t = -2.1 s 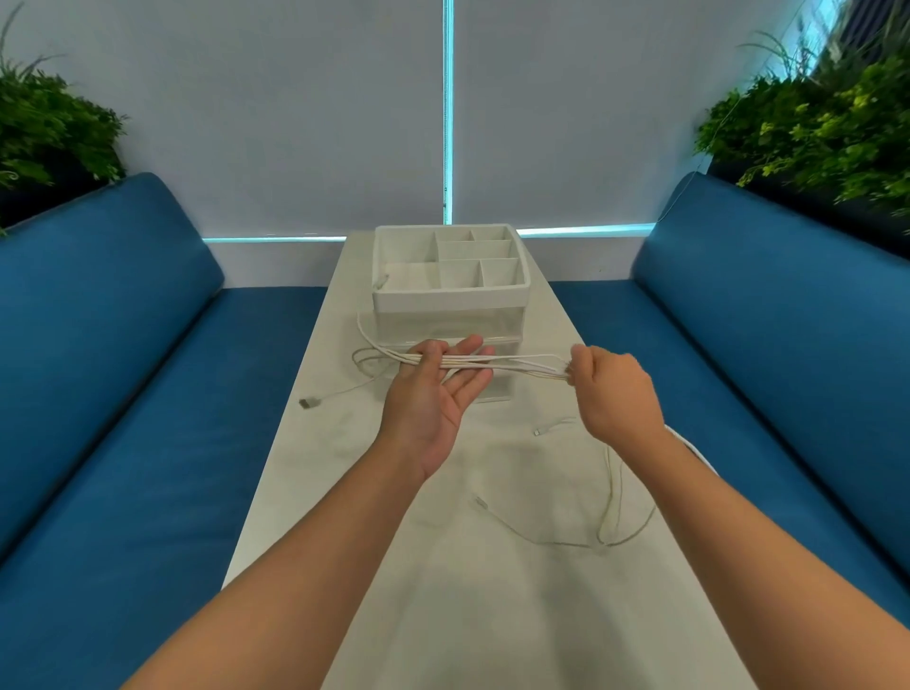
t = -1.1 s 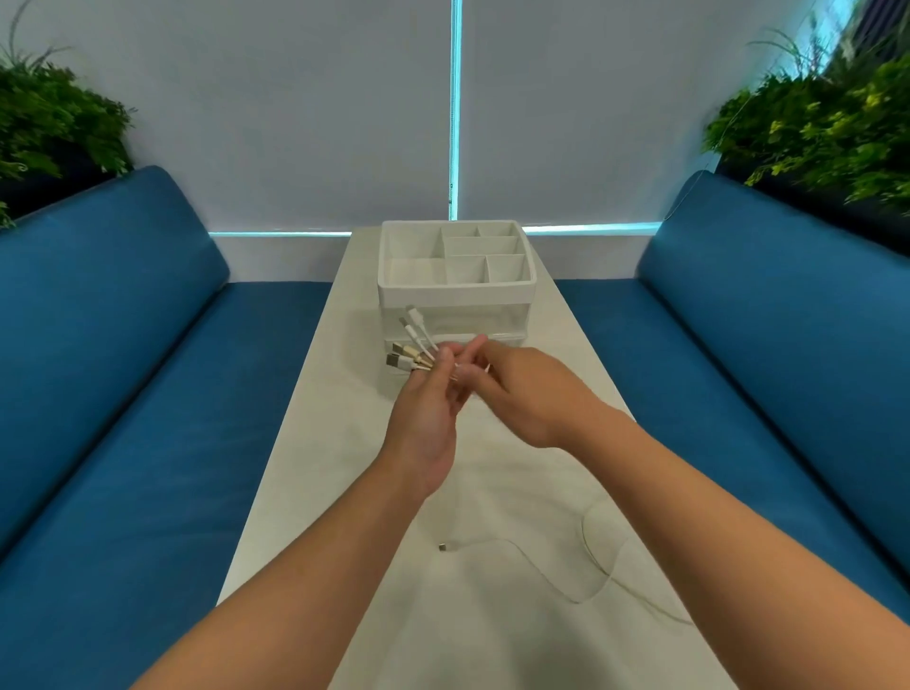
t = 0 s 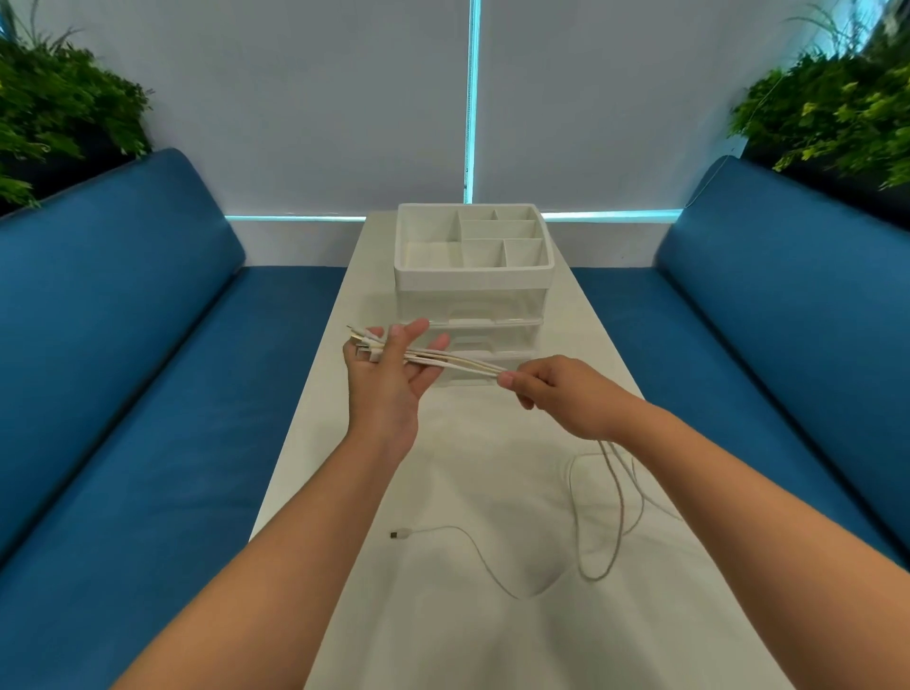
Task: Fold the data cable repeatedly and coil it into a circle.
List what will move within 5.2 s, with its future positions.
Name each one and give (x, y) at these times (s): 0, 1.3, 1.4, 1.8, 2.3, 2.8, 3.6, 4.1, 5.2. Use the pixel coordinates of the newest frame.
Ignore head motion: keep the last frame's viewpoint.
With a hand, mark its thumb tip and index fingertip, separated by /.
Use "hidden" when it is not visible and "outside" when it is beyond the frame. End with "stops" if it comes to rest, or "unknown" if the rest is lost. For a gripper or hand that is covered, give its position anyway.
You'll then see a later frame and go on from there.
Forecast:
bundle of white data cables: (466, 366) (475, 363) (477, 366) (482, 359) (510, 317) (504, 311) (470, 326) (465, 320) (473, 301)
left hand: (401, 324)/(392, 325) (352, 338)/(366, 349) (349, 338)/(366, 350) (339, 342)/(355, 356) (399, 373)/(370, 413) (489, 279)/(518, 312) (414, 307)/(423, 349) (400, 298)/(409, 340) (379, 294)/(397, 325)
right hand: (496, 372)/(526, 407) (554, 345)/(578, 384) (553, 351)/(578, 390) (557, 345)/(558, 374) (529, 284)/(538, 317) (492, 306)/(505, 328) (514, 306)/(525, 336) (519, 312)/(527, 335) (543, 289)/(543, 308)

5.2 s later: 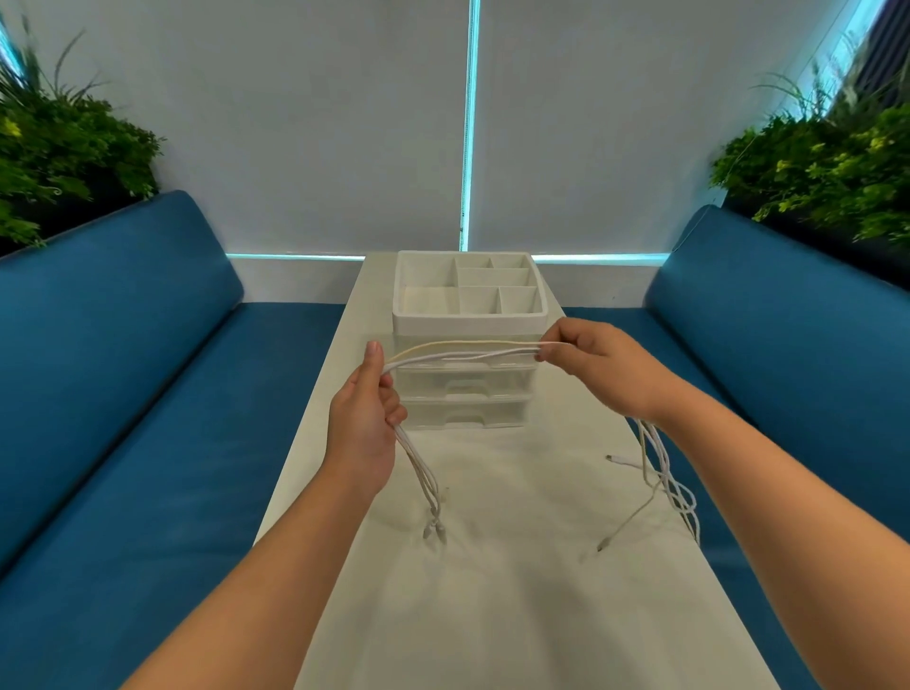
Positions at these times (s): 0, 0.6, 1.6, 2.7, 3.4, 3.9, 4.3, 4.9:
bundle of white data cables: (469, 351) (460, 358) (417, 451) (428, 435) (432, 434) (433, 429) (445, 436) (453, 424)
left hand: (378, 344)/(394, 374) (379, 378)/(393, 410) (371, 475)/(393, 493) (394, 414)/(386, 457) (389, 413)/(390, 441) (375, 417)/(386, 446) (432, 383)/(442, 404) (427, 388)/(382, 430)
right hand: (537, 341)/(537, 359) (523, 322)/(538, 358) (479, 414)/(488, 435) (465, 426)/(465, 443) (473, 422)/(490, 449) (489, 419)/(488, 437) (455, 431)/(456, 444) (485, 433)/(496, 444)

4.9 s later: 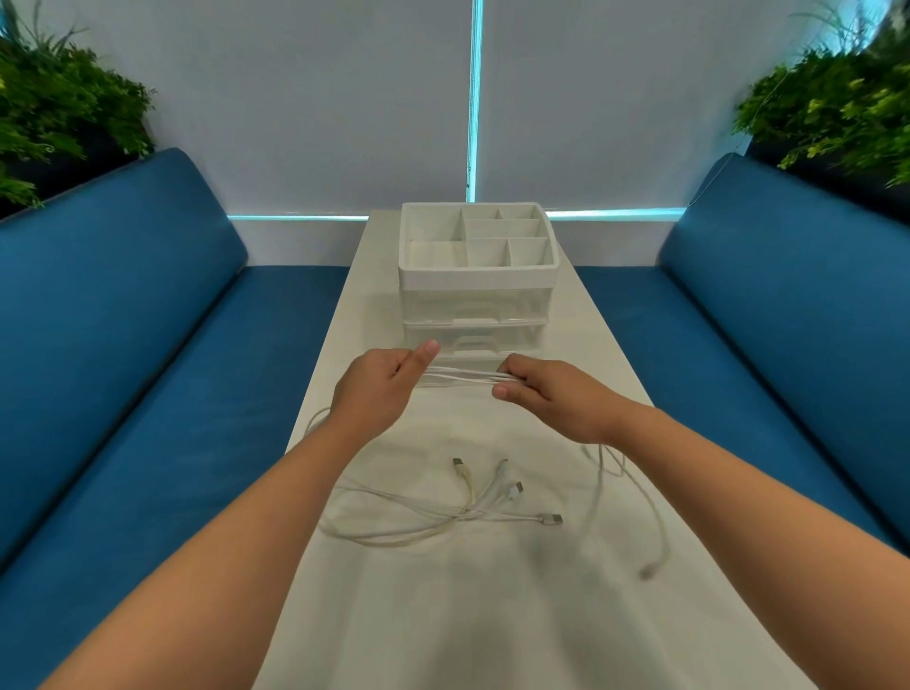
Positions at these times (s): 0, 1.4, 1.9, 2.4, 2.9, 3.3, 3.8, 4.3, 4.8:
bundle of white data cables: (462, 376) (490, 354) (481, 316) (484, 299) (484, 307) (501, 311) (509, 296) (523, 282) (515, 278)
left hand: (435, 340)/(391, 382) (470, 336)/(432, 378) (476, 324)/(455, 357) (467, 302)/(444, 335) (489, 312)/(469, 332) (473, 320)/(440, 346) (469, 294)/(448, 330) (496, 265)/(482, 304) (481, 253)/(463, 297)
right hand: (495, 385)/(506, 396) (504, 356)/(518, 380) (511, 300)/(528, 337) (531, 288)/(513, 303) (498, 309)/(532, 327) (543, 297)/(569, 320) (556, 284)/(558, 297) (544, 302)/(549, 316) (541, 289)/(595, 316)

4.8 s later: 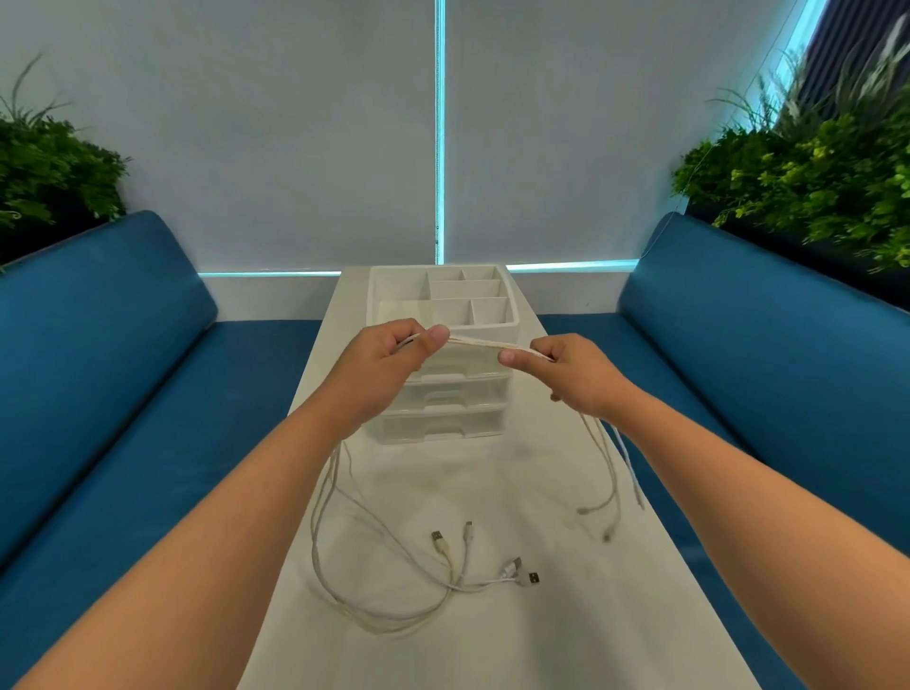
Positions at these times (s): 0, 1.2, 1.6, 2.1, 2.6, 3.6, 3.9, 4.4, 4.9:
bundle of white data cables: (472, 343) (408, 357) (444, 348) (449, 311) (420, 405) (454, 394) (462, 396) (451, 406) (414, 471)
left hand: (439, 322)/(424, 362) (435, 318)/(456, 311) (427, 360)/(426, 376) (427, 300)/(422, 337) (442, 329)/(465, 337) (468, 336)/(458, 382) (463, 334)/(454, 379) (438, 331)/(439, 391) (391, 396)/(379, 467)
right hand: (496, 352)/(548, 375) (468, 393)/(481, 390) (555, 327)/(566, 333) (570, 309)/(581, 321) (456, 447)/(457, 442) (457, 337)/(446, 347) (465, 329)/(471, 290) (373, 529)/(379, 532) (431, 556)/(479, 561)

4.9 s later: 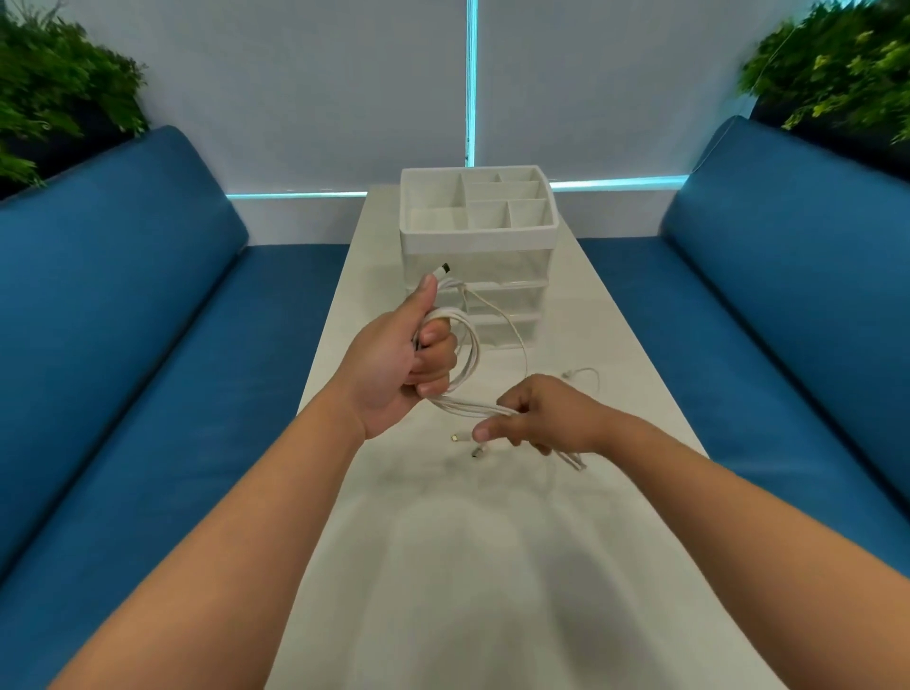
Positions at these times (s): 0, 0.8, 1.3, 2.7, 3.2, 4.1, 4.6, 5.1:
bundle of white data cables: (455, 353) (505, 366) (473, 349) (444, 335) (446, 344) (473, 371) (475, 397) (469, 386)
left hand: (433, 276)/(423, 341) (480, 336)/(519, 375) (444, 321)/(495, 320) (419, 284)/(475, 283) (429, 287)/(486, 290) (463, 301)/(524, 358) (492, 340)/(526, 412) (449, 344)/(498, 354)
right hand: (470, 434)/(515, 442) (512, 342)/(494, 359) (464, 338)/(456, 337) (488, 439)/(504, 448) (476, 453)/(505, 477) (521, 441)/(539, 445) (551, 385)/(564, 398) (478, 357)/(472, 388)

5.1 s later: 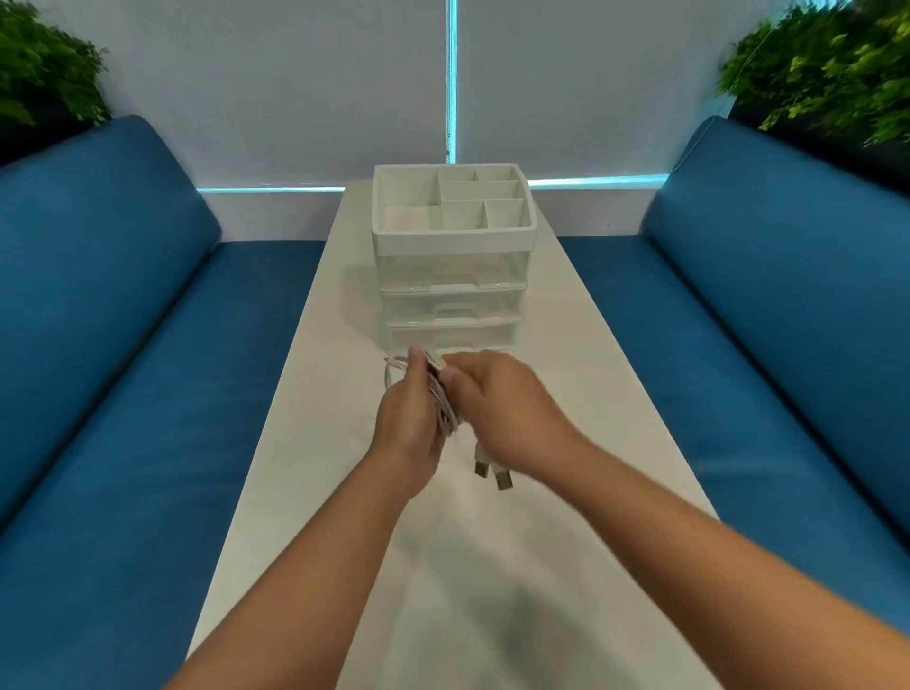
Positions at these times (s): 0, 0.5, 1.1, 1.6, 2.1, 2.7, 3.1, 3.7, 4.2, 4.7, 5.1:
bundle of white data cables: (441, 398) (415, 384) (445, 427) (433, 430) (443, 420) (466, 403) (459, 409) (442, 398) (423, 400) (412, 368) (422, 390)
left hand: (420, 353)/(472, 363) (388, 342)/(439, 331) (449, 349)/(460, 425) (448, 344)/(477, 422) (443, 339)/(445, 415) (458, 348)/(475, 395) (443, 358)/(458, 396) (417, 333)/(448, 364) (431, 351)/(420, 389) (379, 322)/(391, 343) (399, 332)/(408, 356)
right hand: (448, 369)/(443, 401) (417, 427)/(408, 400) (452, 381)/(408, 326) (430, 423)/(424, 409) (433, 408)/(435, 391) (456, 372)/(456, 368) (477, 412)/(459, 361) (480, 373)/(474, 396) (477, 329)/(463, 338) (459, 353)/(438, 357) (479, 323)/(466, 341)

